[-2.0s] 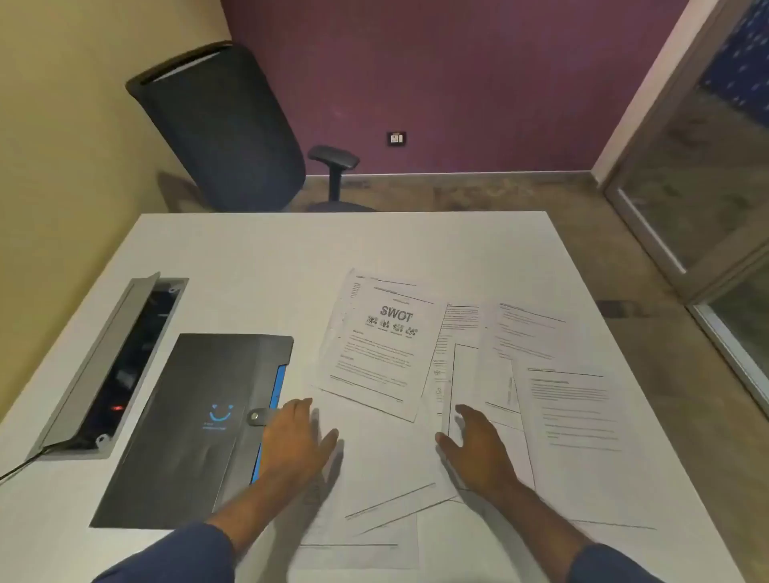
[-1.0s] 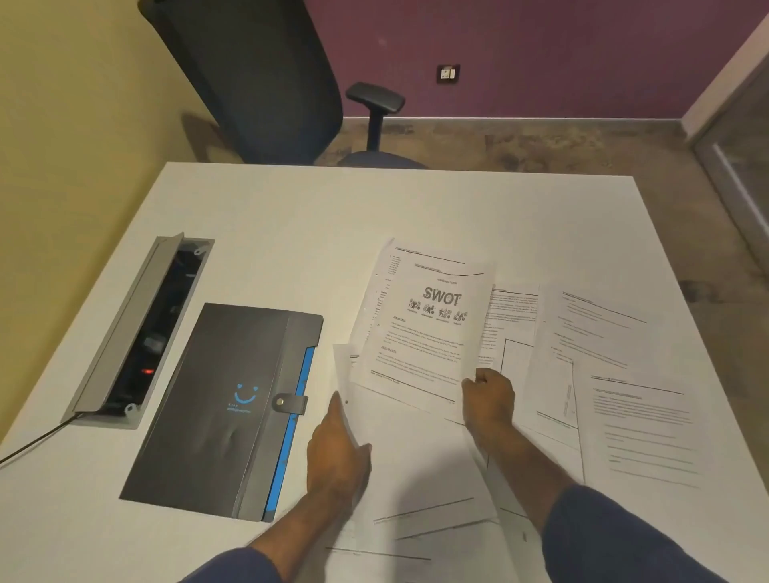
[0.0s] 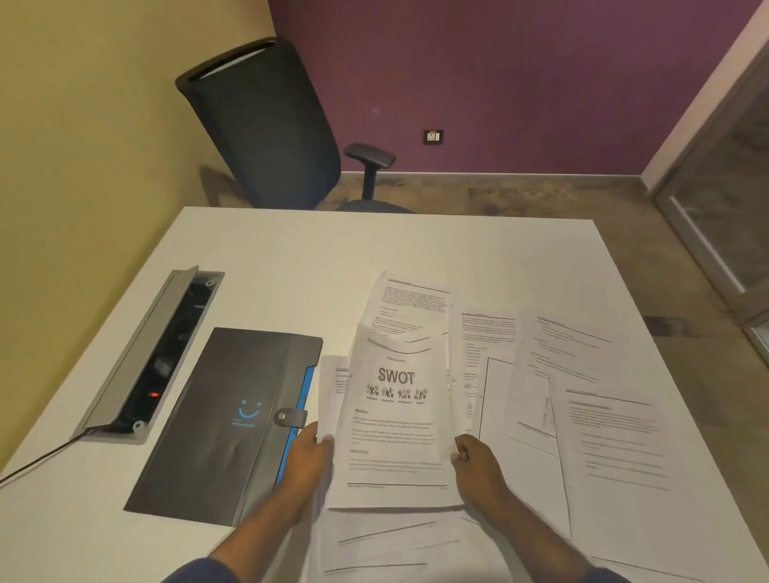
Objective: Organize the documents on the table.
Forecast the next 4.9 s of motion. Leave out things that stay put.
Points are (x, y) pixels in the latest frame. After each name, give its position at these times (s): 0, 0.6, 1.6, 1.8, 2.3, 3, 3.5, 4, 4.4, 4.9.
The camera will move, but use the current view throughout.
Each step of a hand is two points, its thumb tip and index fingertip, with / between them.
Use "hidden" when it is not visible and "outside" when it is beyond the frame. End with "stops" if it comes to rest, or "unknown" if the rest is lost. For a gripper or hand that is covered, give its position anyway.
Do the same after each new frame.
stack of printed papers with SWOT page: (394, 418) (368, 411) (413, 393) (414, 417) (422, 434) (398, 455) (409, 452) (408, 442) (408, 439) (401, 445)
white sheets with black footer lines: (384, 529) (349, 543) hidden hidden hidden hidden hidden hidden hidden hidden
sheet with paragraph and list lines: (625, 469) (625, 469) (625, 469) (625, 469) (625, 469) (629, 473) (623, 459) (580, 383) (562, 382) (549, 375)
sheet with short text paragraphs: (562, 367) (562, 367) (562, 367) (562, 367) (562, 367) (562, 367) (562, 367) (575, 390) (585, 408) (577, 402)
left hand: (328, 438)/(338, 429) (328, 444)/(333, 430) (362, 399)/(359, 371) (371, 419)/(362, 389) (382, 429)/(383, 420) (350, 425)/(349, 424) (366, 420)/(364, 416) (368, 415)/(364, 412) (369, 413)/(364, 409) (364, 419)/(362, 415)
right hand: (463, 460)/(462, 461) (422, 437)/(443, 399) (458, 398)/(459, 377) (458, 415)/(465, 387) (466, 437)/(466, 427) (561, 485)/(586, 483) (572, 457)/(565, 461) (535, 393)/(527, 393) (498, 391)/(515, 394) (521, 410)/(511, 404)

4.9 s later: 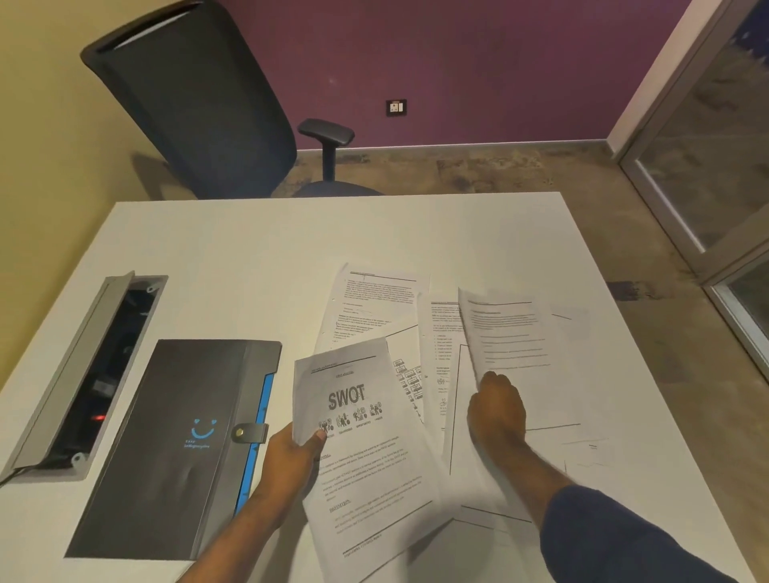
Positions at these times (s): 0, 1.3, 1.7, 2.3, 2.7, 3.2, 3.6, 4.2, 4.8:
stack of printed papers with SWOT page: (365, 457) (341, 451) (340, 418) (355, 440) (364, 427) (369, 422) (371, 432) (361, 452) (346, 457)
sheet with paragraph and list lines: (519, 363) (321, 434) (323, 471) hidden hidden hidden hidden hidden hidden
sheet with short text paragraphs: (547, 391) (391, 393) hidden hidden hidden hidden hidden hidden hidden
bordered chapter title sheet: (478, 451) (478, 451) (478, 451) (478, 451) (478, 451) (478, 451) (478, 451) (513, 437) (512, 424)
left hand: (327, 429)/(324, 425) (298, 436)/(298, 417) (297, 441)/(298, 405) (304, 436)/(309, 420) (313, 418)/(314, 397) (334, 433)/(330, 413) (321, 444)/(325, 446) (309, 444)/(316, 440) (295, 453)/(300, 441)
right hand: (492, 401)/(482, 396) (389, 446)/(399, 415) (385, 420)/(391, 377) (401, 415)/(400, 387) (417, 401)/(414, 386) (406, 427)/(403, 418) (415, 447)/(409, 429) (431, 453)/(459, 437) (462, 454)/(460, 445)

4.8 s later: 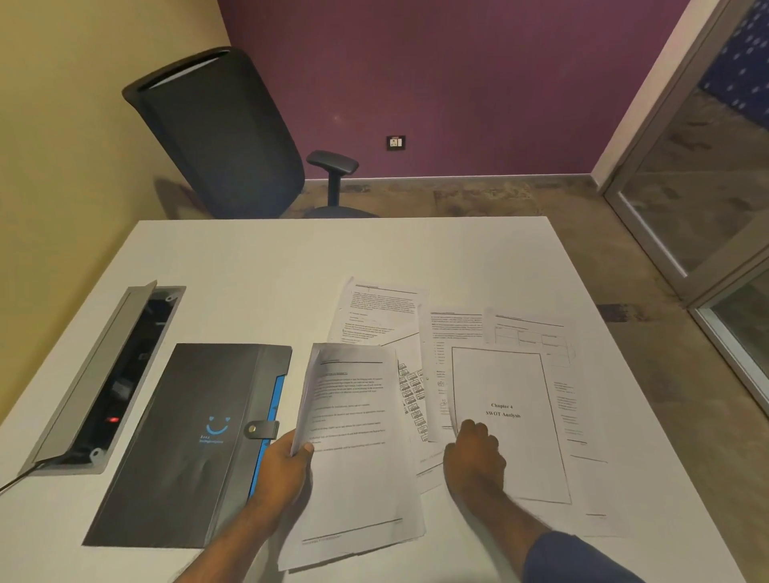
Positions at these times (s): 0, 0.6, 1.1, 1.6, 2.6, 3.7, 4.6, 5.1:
stack of printed papers with SWOT page: (353, 450) (350, 439) (348, 437) (349, 430) (355, 433) (335, 440) (371, 398) (372, 386)
bordered chapter title sheet: (507, 418) (472, 370) (468, 370) (392, 387) (355, 424) (333, 427) hidden hidden
sheet with table and text: (547, 355) (547, 355) (547, 355) (454, 397) (441, 405) (405, 375) (369, 390) hidden
left hand: (306, 444)/(310, 435) (309, 437)/(311, 429) (308, 436)/(309, 429) (327, 418)/(334, 407) (308, 434)/(318, 432) (287, 440)/(293, 431) (329, 408)/(334, 388) (332, 399)/(324, 370)
right hand: (462, 449)/(459, 441) (440, 407)/(434, 403) (436, 413)/(432, 414) (376, 431)/(383, 437) (474, 421)/(501, 411) (450, 398)/(446, 392) (415, 397)/(412, 371) (417, 384)/(420, 364)

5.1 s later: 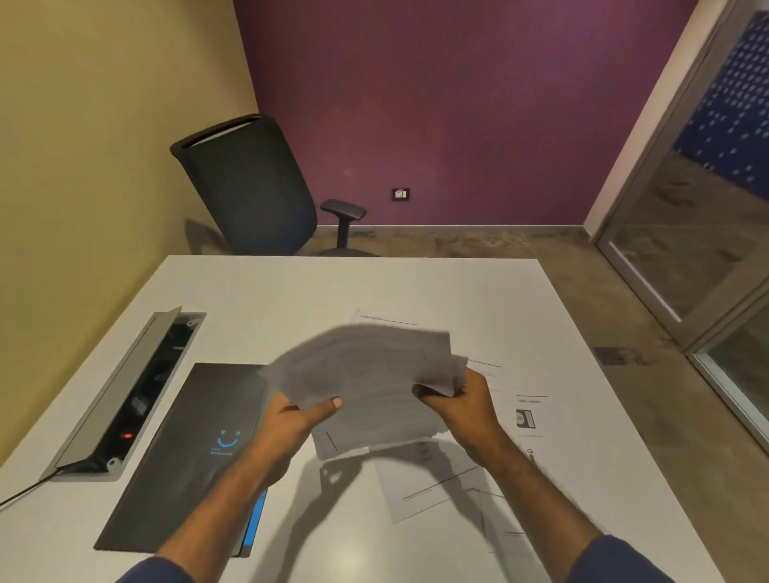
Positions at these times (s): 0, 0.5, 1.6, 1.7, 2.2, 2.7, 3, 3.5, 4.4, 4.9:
stack of printed papers with SWOT page: (375, 389) (387, 408) (377, 439) (387, 435) (442, 416) (467, 414) (465, 412) (459, 409) (453, 415) (406, 433)
sheet with organization chart: (420, 386) (420, 386) (420, 386) (420, 386) (383, 377) (400, 390) (393, 370) (381, 374) (326, 379) (389, 426)
sheet with dense text: (385, 324) (385, 324) (385, 324) (385, 324) (385, 324) (385, 324) (385, 324) (380, 314) (349, 292) (403, 323)
left hand: (340, 401)/(334, 376) (353, 400)/(349, 378) (330, 422)/(334, 425) (339, 422)/(342, 426) (366, 406)/(373, 413) (393, 423)/(372, 411) (364, 378)/(357, 387) (351, 387)/(336, 364) (284, 380)/(287, 379) (360, 415)/(361, 403)
right hand: (414, 389)/(417, 370) (423, 391)/(425, 376) (439, 419)/(440, 424) (432, 414)/(429, 419) (484, 426)/(479, 411) (507, 425)/(500, 409) (504, 423)/(498, 407) (501, 424)/(493, 407) (490, 430)/(484, 414) (453, 422)/(445, 410)

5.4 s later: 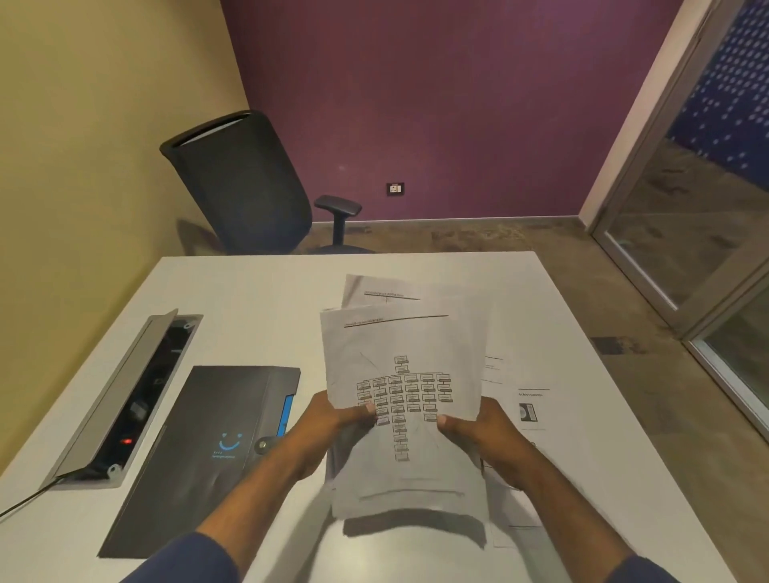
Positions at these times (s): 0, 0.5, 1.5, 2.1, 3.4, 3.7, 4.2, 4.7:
stack of printed papers with SWOT page: (406, 406) (403, 407) (385, 434) (357, 461) (378, 472) (364, 469) (351, 468) (385, 453)
sheet with icon list: (480, 376) (480, 376) (480, 376) (465, 403) (513, 456) (496, 450) (462, 376) (376, 422)
sheet with product pictures: (538, 439) (538, 439) (538, 439) (538, 439) (555, 456) (535, 442) (518, 393) (437, 400)
left hand: (379, 405)/(379, 391) (375, 408)/(371, 373) (339, 432)/(347, 435) (313, 454)/(315, 458) (340, 455)/(335, 461) (325, 456)/(322, 460) (307, 460)/(310, 463) (343, 450)/(353, 440)
right hand: (436, 418)/(429, 399) (436, 422)/(442, 388) (462, 441)/(464, 439) (482, 454)/(523, 453) (560, 504)/(584, 507) (552, 488)/(550, 487) (507, 433)/(504, 420) (443, 447)/(437, 429)

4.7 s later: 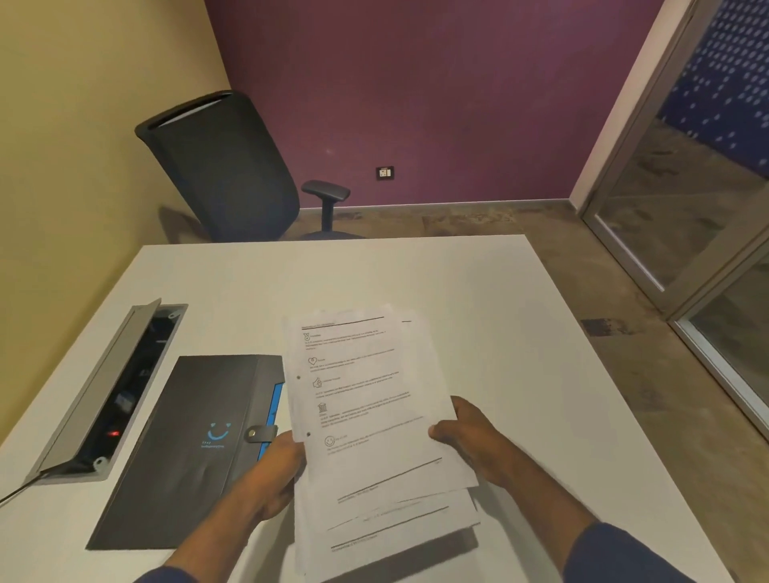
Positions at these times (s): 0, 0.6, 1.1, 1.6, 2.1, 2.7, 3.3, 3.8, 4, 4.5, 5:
stack of printed papers with SWOT page: (375, 439) (380, 418) (392, 376) (397, 388) (402, 397) (381, 370) (400, 399) (394, 405) (402, 369) (413, 389) (407, 386)
left hand: (332, 437)/(343, 427) (346, 406)/(349, 393) (359, 388)/(348, 361) (365, 389)/(352, 358) (368, 383)/(367, 367) (326, 365)/(324, 348) (310, 394)/(316, 384) (321, 379)/(334, 375) (336, 386)/(340, 364) (354, 394)/(354, 377) (348, 404)/(349, 396)
right hand: (432, 432)/(427, 413) (417, 429)/(410, 403) (428, 397)/(429, 376) (437, 380)/(439, 368) (444, 390)/(442, 384) (452, 415)/(442, 407) (453, 417)/(447, 395) (452, 409)/(446, 390) (454, 391)/(455, 383) (460, 417)/(465, 400) (456, 424)/(455, 426)

